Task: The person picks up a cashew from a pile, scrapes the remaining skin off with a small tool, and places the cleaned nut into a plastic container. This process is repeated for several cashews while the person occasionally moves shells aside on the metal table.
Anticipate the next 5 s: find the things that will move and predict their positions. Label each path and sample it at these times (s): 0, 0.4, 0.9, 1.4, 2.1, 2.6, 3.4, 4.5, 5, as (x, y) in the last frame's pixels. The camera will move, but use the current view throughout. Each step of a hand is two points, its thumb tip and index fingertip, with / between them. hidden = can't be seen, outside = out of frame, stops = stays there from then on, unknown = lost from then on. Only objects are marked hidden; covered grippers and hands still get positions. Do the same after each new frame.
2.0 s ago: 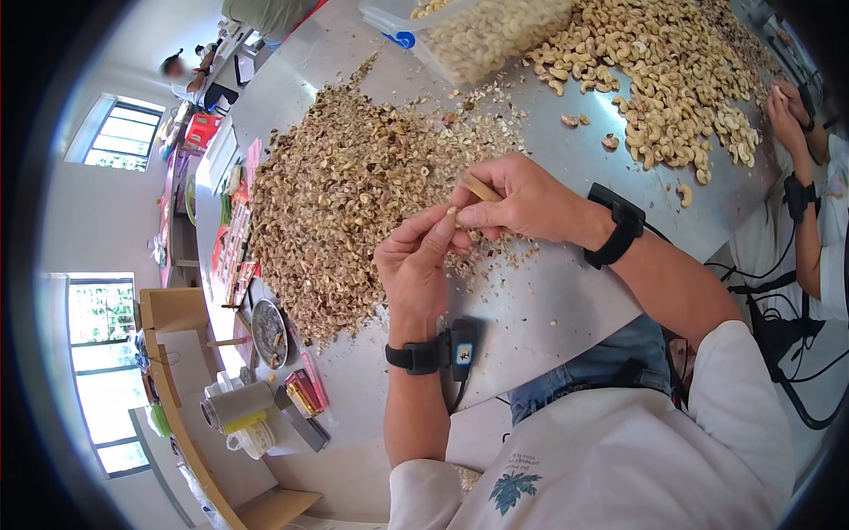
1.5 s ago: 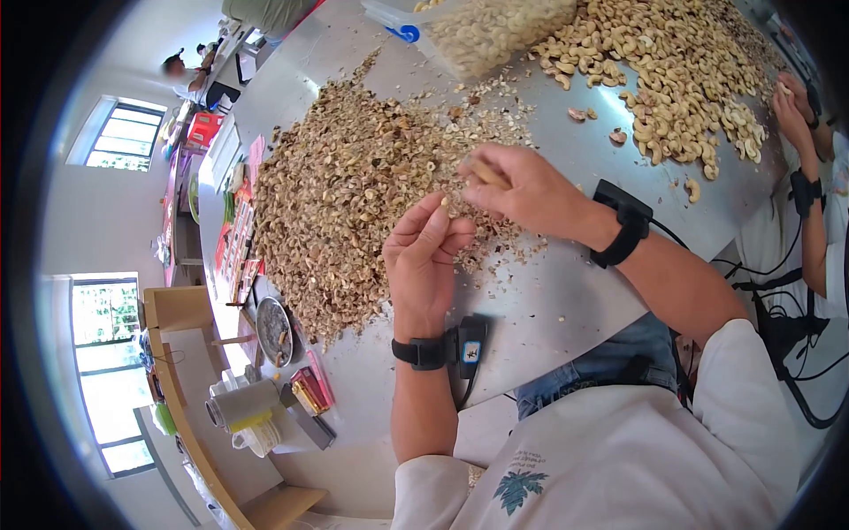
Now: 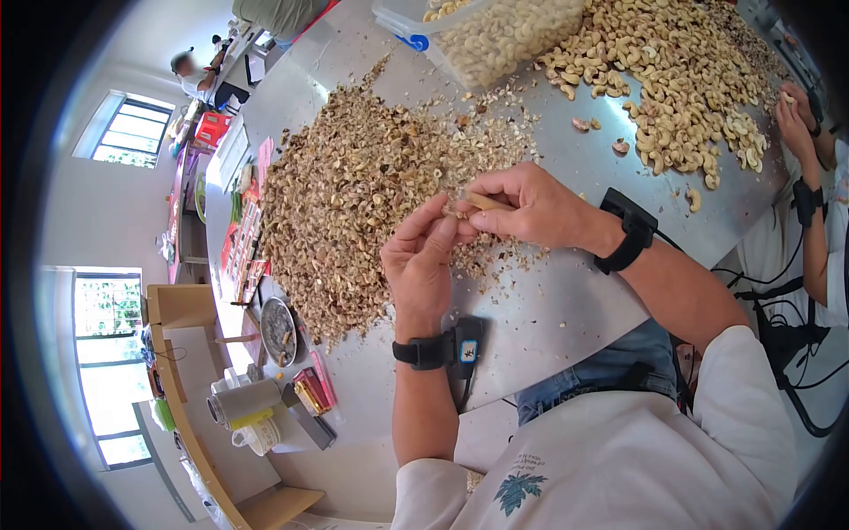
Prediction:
small wooden-handled scraping knife: (486, 203) (482, 207) (479, 215) (480, 231) (491, 197) (480, 225) (465, 218) (479, 221) (466, 209)
cashew nut: (451, 211) (447, 210) (448, 213) (456, 231) (461, 223) (447, 225) (443, 221) (453, 223) (447, 219)
left hand: (449, 224)/(443, 194) (450, 222)/(438, 194) (450, 228)/(439, 196) (461, 247)/(454, 212) (467, 239)/(458, 206) (453, 240)/(438, 206) (449, 236)/(443, 209) (459, 238)/(449, 210) (449, 232)/(444, 209)
right hand: (477, 225)/(470, 224) (475, 228)/(469, 226) (472, 236)/(472, 233) (482, 256)/(481, 257) (473, 215)/(490, 220) (482, 238)/(484, 236) (478, 225)/(476, 213) (483, 229)/(491, 229) (478, 213)/(478, 201)

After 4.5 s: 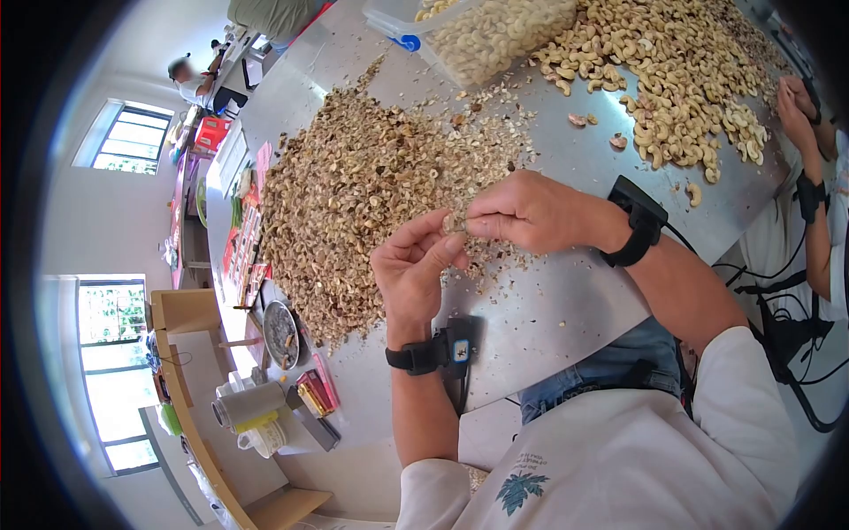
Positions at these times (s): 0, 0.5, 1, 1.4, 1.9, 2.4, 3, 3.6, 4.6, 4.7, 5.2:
small wooden-handled scraping knife: (474, 221) (460, 210) (459, 218) (471, 195) (461, 211) (455, 214) (461, 213) (459, 210) (463, 211) (462, 212) (463, 219)
left hand: (454, 239)/(444, 211) (444, 234)/(439, 210) (444, 232)/(441, 208) (451, 231)/(446, 211) (438, 226)/(433, 203) (440, 226)/(428, 206) (442, 226)/(422, 204) (444, 224)/(417, 206) stops
right hand: (478, 230)/(487, 229) (473, 214)/(473, 201) (474, 223)/(475, 214) (478, 204)/(481, 196) (472, 218)/(474, 210) (471, 220)/(477, 214) (469, 218)/(479, 214) (468, 218)/(480, 214) (471, 216)/(478, 213) (471, 218)/(478, 215) (473, 225)/(484, 222)

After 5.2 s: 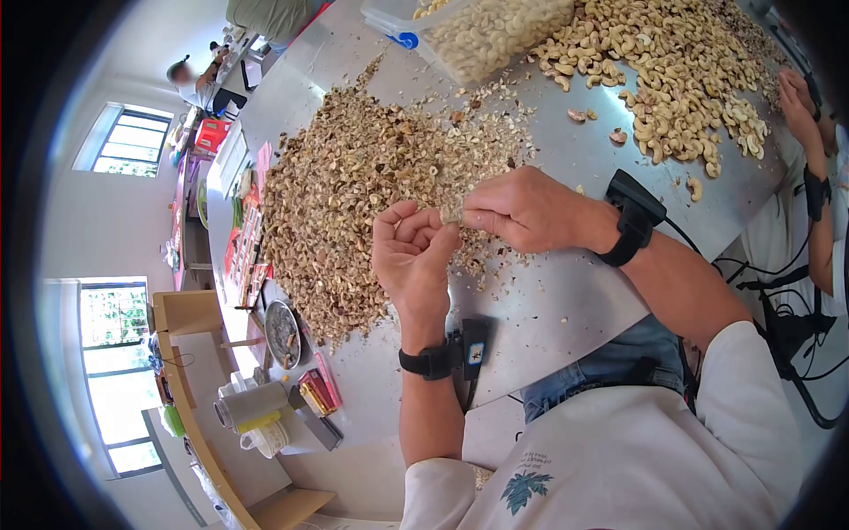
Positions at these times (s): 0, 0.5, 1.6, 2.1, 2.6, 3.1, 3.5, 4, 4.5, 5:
small wooden-handled scraping knife: (463, 215) (473, 193) (484, 184) (466, 207) (461, 213) (469, 187) (473, 211) (471, 195) (470, 207) (475, 179)
cashew nut: (446, 217) (448, 218) (464, 211) (439, 217) (440, 220) (443, 219) (444, 218) (433, 217) stops
left hand: (449, 225)/(416, 204) (453, 226)/(416, 205) (472, 224)/(449, 201) (444, 227)/(434, 217) (442, 230)/(432, 222) (451, 231)/(437, 227) (452, 231)/(436, 224) (442, 229)/(429, 220) (431, 224)/(432, 212) (434, 224)/(437, 212)
right hand: (473, 221)/(484, 217) (480, 199)/(491, 197) (473, 205)/(470, 209) (468, 221)/(465, 203) (469, 225)/(463, 211) (472, 199)/(489, 198) (475, 225)/(480, 215) (473, 210)/(477, 200) (475, 218)/(466, 208) (475, 193)/(478, 185)

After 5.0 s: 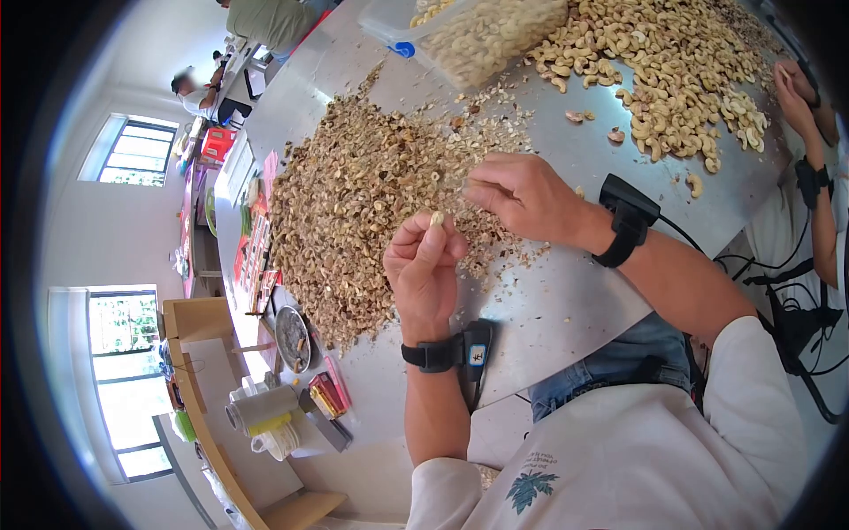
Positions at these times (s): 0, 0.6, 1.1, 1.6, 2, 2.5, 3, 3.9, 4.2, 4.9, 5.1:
small wooden-handled scraping knife: (474, 184) (469, 210) (482, 203) (476, 208) (473, 212) (479, 190) (485, 208) (476, 193) (475, 202) (476, 184) (474, 203)
cashew nut: (436, 219) (441, 219) (453, 222) (446, 211) (449, 213) (450, 215) (455, 221) (460, 217) (447, 215) stops
left hand: (434, 229)/(437, 217) (441, 229)/(433, 215) (448, 228)/(444, 211) (443, 225)/(433, 204) (446, 226)/(434, 208) (449, 226)/(434, 207) (453, 227)/(430, 204) (461, 226)/(458, 212) (449, 225)/(445, 214) (451, 230)/(445, 222) (447, 230)/(439, 222)
right hand: (474, 197)/(477, 190) (474, 218)/(480, 214) (469, 225)/(471, 218) (469, 223)/(469, 213) (480, 222)/(481, 216) (481, 204)/(485, 197) (484, 222)/(491, 215) (469, 208)/(466, 217) (470, 213)/(471, 206) (474, 202)/(478, 193) (474, 217)/(473, 205)

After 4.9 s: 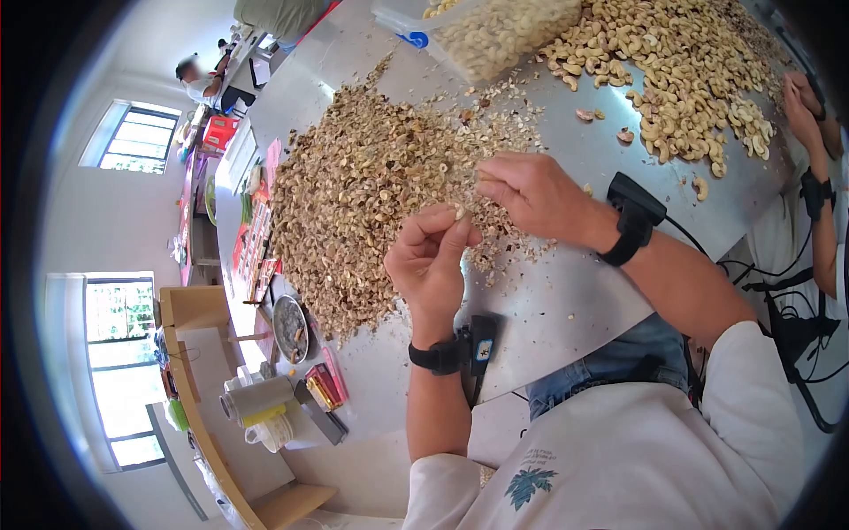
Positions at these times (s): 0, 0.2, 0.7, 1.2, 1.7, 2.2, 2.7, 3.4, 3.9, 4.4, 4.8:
small wooden-handled scraping knife: (487, 176) (484, 195) (489, 187) (486, 187) (485, 204) (482, 199) (480, 204) (479, 205) (475, 205) (472, 203) (488, 186)
cashew nut: (460, 212) (454, 209) (460, 212) (463, 216) (442, 207) (456, 216) (454, 210) (454, 209) (453, 209) (452, 209) (470, 212)
left hand: (461, 221)/(455, 213) (456, 221)/(449, 212) (461, 222)/(454, 215) (464, 227)/(457, 219) (441, 221)/(439, 213) (454, 228)/(457, 217) (440, 218)/(449, 210) (435, 214)/(445, 201) (434, 213)/(443, 201) (432, 212)/(445, 202) (454, 218)/(462, 203)
right hand: (485, 194)/(488, 185) (484, 209)/(483, 197) (490, 199)/(501, 195) (489, 201)/(498, 193) (485, 219)/(480, 208) (476, 209)/(458, 202) (484, 214)/(456, 203) (483, 216)/(460, 203) (479, 213)/(459, 201) (476, 207)/(460, 210) (476, 198)/(493, 213)

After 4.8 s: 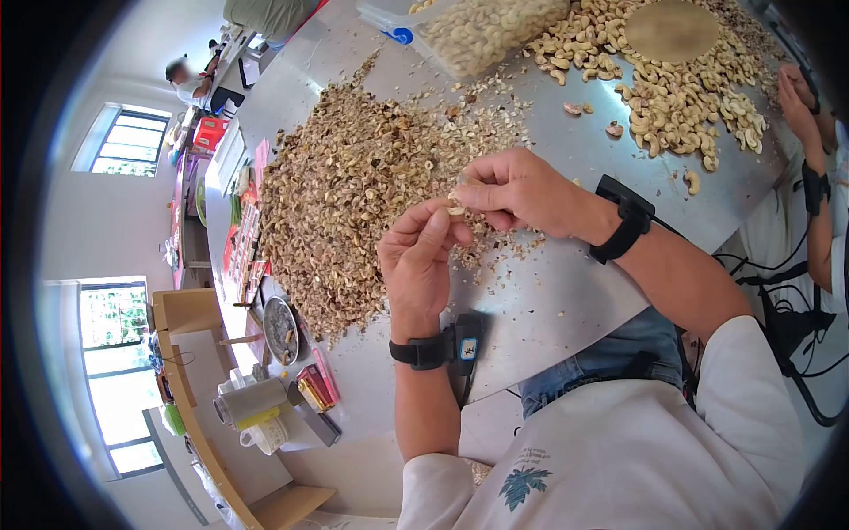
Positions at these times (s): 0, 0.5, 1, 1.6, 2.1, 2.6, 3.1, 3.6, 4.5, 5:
small wooden-handled scraping knife: (472, 183) (503, 172) hidden hidden (530, 107) (458, 169) (465, 180) (467, 181) stops
cashew nut: (455, 209) (481, 195) hidden hidden hidden hidden hidden hidden hidden hidden
cashew nut with pinkish skin: (572, 110) (572, 110) (572, 110) (572, 110) (505, 132) (431, 196) (437, 202) (439, 207) (447, 212) (439, 207)
left hand: (439, 216)/(447, 201) (455, 220)/(454, 205) (455, 219)/(456, 219) (434, 216)/(438, 218) (435, 219)/(429, 204) (435, 215)/(416, 188) (434, 218)/(429, 199) (430, 216)/(423, 191) (449, 228)/(438, 198) (445, 224)/(432, 200)
right hand: (461, 195)/(479, 210) (485, 188)/(503, 191) (537, 151)/(548, 150) (678, 96)/(680, 97) (508, 134)/(514, 133) (432, 189)/(432, 191) (439, 209)/(434, 201) (442, 204)/(444, 210) (446, 211)/(447, 213) (452, 208)/(451, 209)

